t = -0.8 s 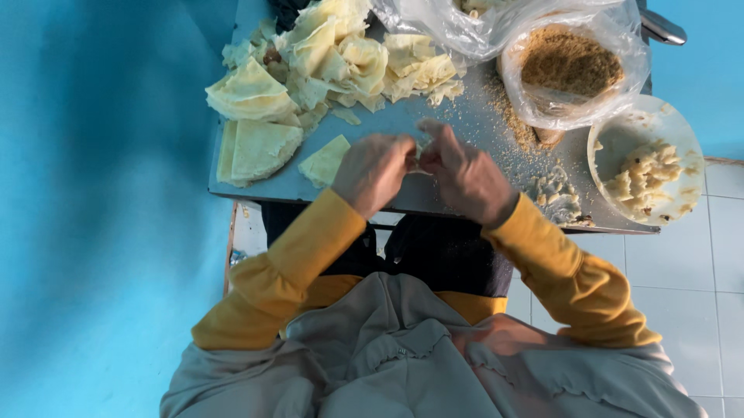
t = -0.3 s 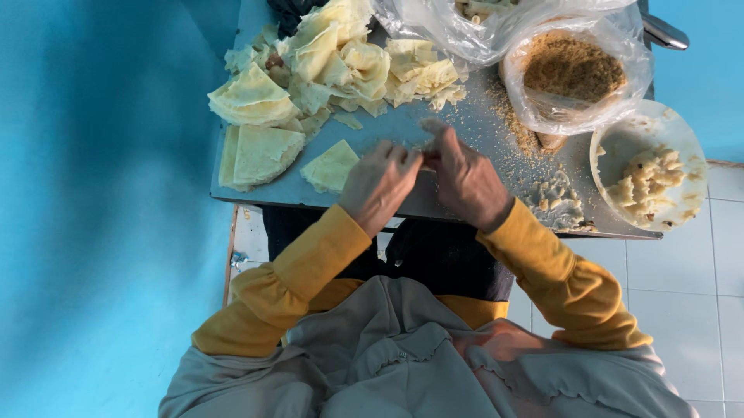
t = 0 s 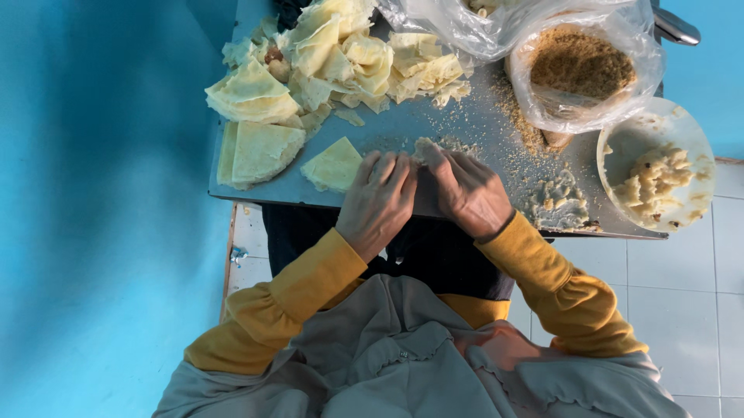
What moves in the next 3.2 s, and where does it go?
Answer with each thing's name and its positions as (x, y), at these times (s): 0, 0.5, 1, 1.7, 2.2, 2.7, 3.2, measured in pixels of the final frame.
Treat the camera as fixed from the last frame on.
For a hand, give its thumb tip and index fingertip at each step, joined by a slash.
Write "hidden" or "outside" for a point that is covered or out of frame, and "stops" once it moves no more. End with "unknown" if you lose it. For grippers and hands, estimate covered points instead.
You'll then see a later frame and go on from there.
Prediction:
small rolled pastry stick: (425, 151) (420, 143) (468, 28) hidden hidden hidden hidden
triangular pastry wrapper sheet: (334, 164) (334, 164) (334, 164) (329, 169) (420, 172) (431, 180) (441, 185)
left hand: (409, 189)/(408, 162) (398, 160)/(382, 114) (321, 193)/(325, 171) (342, 189)/(343, 172) (409, 192)/(410, 181) (416, 210)/(416, 190) (412, 219)/(415, 195)
right hand: (445, 176)/(430, 140) (439, 156)/(426, 102) (403, 138)/(393, 96) (450, 134)/(450, 93) (433, 103)/(414, 76) (630, 56)/(617, 56) (585, 248)/(561, 203)

